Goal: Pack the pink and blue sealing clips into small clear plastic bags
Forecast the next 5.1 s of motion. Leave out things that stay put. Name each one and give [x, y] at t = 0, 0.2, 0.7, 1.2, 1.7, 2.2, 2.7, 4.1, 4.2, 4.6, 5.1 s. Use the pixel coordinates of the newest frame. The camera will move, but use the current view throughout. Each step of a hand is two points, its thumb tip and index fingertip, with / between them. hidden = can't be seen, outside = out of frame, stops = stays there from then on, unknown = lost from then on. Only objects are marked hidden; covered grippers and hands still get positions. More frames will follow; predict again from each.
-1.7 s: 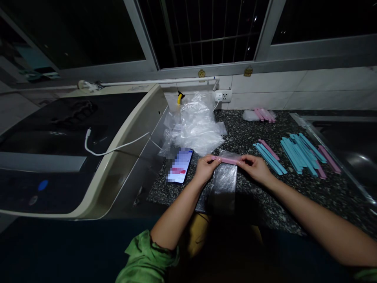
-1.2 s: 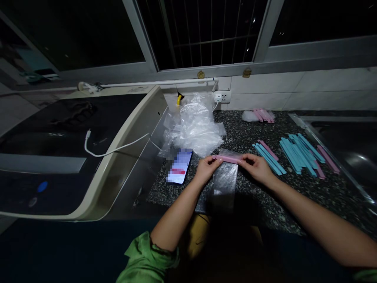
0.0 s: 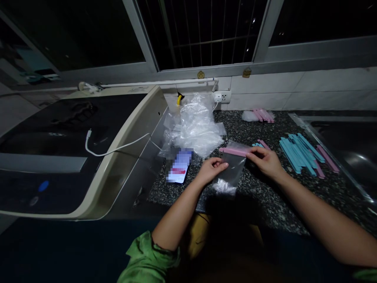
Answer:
pink sealing clip: [234, 152] [228, 159] [220, 151] [220, 151] [225, 159] [234, 148] [221, 148] [267, 111] [267, 112] [267, 112] hidden
small folded clear plastic bag: [230, 169] [226, 179] [224, 170] [222, 171] [223, 181] [228, 168] [217, 160] [253, 114] stops
left hand: [230, 165]/[227, 165] [228, 162]/[225, 159] [215, 153]/[215, 154] [215, 152]/[214, 153] [223, 158]/[220, 159] [231, 164]/[228, 166] [213, 158]/[211, 158] [241, 115]/[241, 112] [241, 116]/[241, 113] [232, 118]/[233, 119] [198, 144]/[199, 145]
right hand: [245, 154]/[245, 154] [239, 159]/[239, 160] [230, 170]/[232, 170] [233, 167]/[234, 165] [237, 163]/[235, 159] [246, 155]/[247, 153] [233, 152]/[235, 152] [269, 116]/[273, 117] [269, 116]/[273, 118] [266, 116]/[271, 117] [219, 146]/[221, 148]

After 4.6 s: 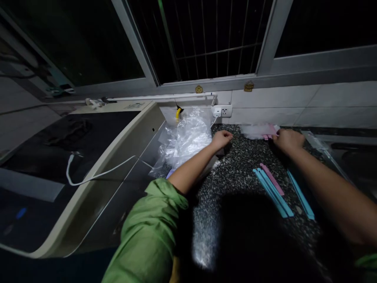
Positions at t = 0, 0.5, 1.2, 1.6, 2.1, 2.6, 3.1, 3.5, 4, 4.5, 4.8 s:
large clear plastic bag: hidden hidden hidden hidden hidden [196, 145] [194, 145] [189, 143] [226, 171] [234, 235] [238, 256]
left hand: [231, 137]/[232, 138] [189, 167]/[191, 167] [182, 207]/[179, 204] [195, 188]/[195, 184] [215, 176]/[214, 171] [214, 177]/[213, 167] [203, 169]/[205, 157] [193, 164]/[199, 154] [194, 197]/[201, 187] [204, 273]/[211, 268] outside
right hand: [272, 136]/[278, 136] [213, 171]/[216, 171] [186, 190]/[189, 189] [215, 157]/[216, 157] [220, 149]/[219, 148] [210, 143]/[210, 145] [209, 139]/[210, 143] [200, 134]/[203, 136] [247, 170]/[249, 169] [261, 191]/[263, 189] [210, 170]/[213, 170]

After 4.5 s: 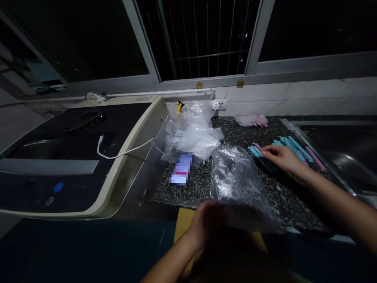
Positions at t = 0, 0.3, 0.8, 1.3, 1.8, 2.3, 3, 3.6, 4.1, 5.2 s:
large clear plastic bag: [240, 187] [245, 198] [242, 199] [242, 198] [244, 205] [244, 206] [243, 205] [243, 211] [246, 189] [232, 182]
left hand: [222, 215]/[226, 213] [221, 231]/[228, 224] [221, 231]/[221, 228] [221, 235]/[220, 232] [217, 240]/[218, 238] [213, 238]/[218, 233] [210, 222]/[214, 225] [207, 204]/[214, 196] [214, 192]/[211, 198] [208, 190]/[206, 192]
right hand: [257, 153]/[258, 155] [216, 148]/[218, 148] [209, 153]/[215, 152] [209, 145]/[212, 147] [217, 158]/[217, 159] [261, 171]/[259, 173] [274, 220]/[257, 204] [264, 208]/[256, 208] [265, 204]/[263, 205] [256, 194]/[253, 190]

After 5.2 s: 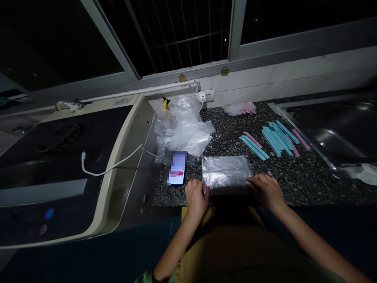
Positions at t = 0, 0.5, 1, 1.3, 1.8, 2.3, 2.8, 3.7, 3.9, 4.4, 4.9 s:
left hand: [205, 186]/[204, 188] [212, 187]/[215, 177] [215, 194]/[218, 188] [215, 198]/[216, 188] [210, 186]/[207, 169] [212, 187]/[216, 184] [208, 186]/[215, 175] [205, 185]/[210, 170] [205, 191]/[212, 182] [204, 177]/[205, 183] [204, 175]/[204, 181]
right hand: [250, 182]/[247, 179] [239, 178]/[237, 175] [243, 191]/[241, 193] [250, 193]/[247, 193] [247, 189]/[245, 191] [246, 187]/[244, 186] [243, 184]/[239, 186] [264, 181]/[249, 179] [261, 180]/[249, 179] [246, 166]/[250, 171] [244, 166]/[247, 164]

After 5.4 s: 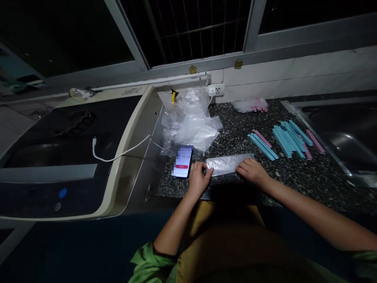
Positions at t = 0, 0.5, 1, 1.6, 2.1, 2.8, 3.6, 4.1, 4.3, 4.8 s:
large clear plastic bag: [229, 164] [224, 160] [226, 163] [228, 162] [233, 169] [232, 171] [232, 177] [228, 179] [226, 178] [222, 174]
left hand: [212, 170]/[209, 167] [206, 156]/[206, 156] [207, 145]/[203, 148] [211, 146]/[209, 149] [216, 148]/[213, 152] [217, 149]/[213, 153] [221, 151]/[216, 154] [221, 150]/[217, 153] [218, 149]/[215, 153] [218, 148]/[215, 153]
right hand: [238, 169]/[237, 171] [244, 164]/[243, 164] [239, 166]/[241, 167] [239, 167]/[248, 170] [234, 163]/[242, 167] [229, 160]/[234, 162] [221, 152]/[226, 155] [222, 149]/[227, 152] [224, 148]/[228, 151] [226, 148]/[230, 151]

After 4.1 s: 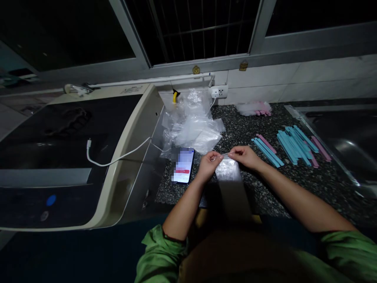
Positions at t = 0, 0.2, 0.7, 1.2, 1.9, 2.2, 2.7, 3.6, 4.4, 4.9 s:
large clear plastic bag: [233, 187] [230, 186] [226, 181] [226, 173] [231, 174] [223, 163] [224, 166] [227, 172] [226, 174] [225, 176]
blue sealing clip: [266, 153] [266, 153] [266, 153] [266, 153] [266, 153] [266, 153] [266, 153] [267, 150] [260, 150] [229, 144]
left hand: [225, 156]/[220, 158] [223, 154]/[218, 158] [222, 153]/[219, 158] [242, 170]/[232, 162] [228, 150]/[224, 151] [215, 145]/[211, 146] [215, 147]/[210, 149] [221, 152]/[217, 153] [220, 153]/[217, 155] [222, 153]/[221, 154]
right hand: [227, 154]/[231, 157] [229, 153]/[232, 156] [231, 153]/[235, 156] [233, 150]/[234, 154] [235, 152]/[231, 152] [226, 178]/[229, 177] [256, 157]/[257, 157] [275, 155]/[277, 157] [270, 156]/[274, 157] [244, 147]/[243, 149]

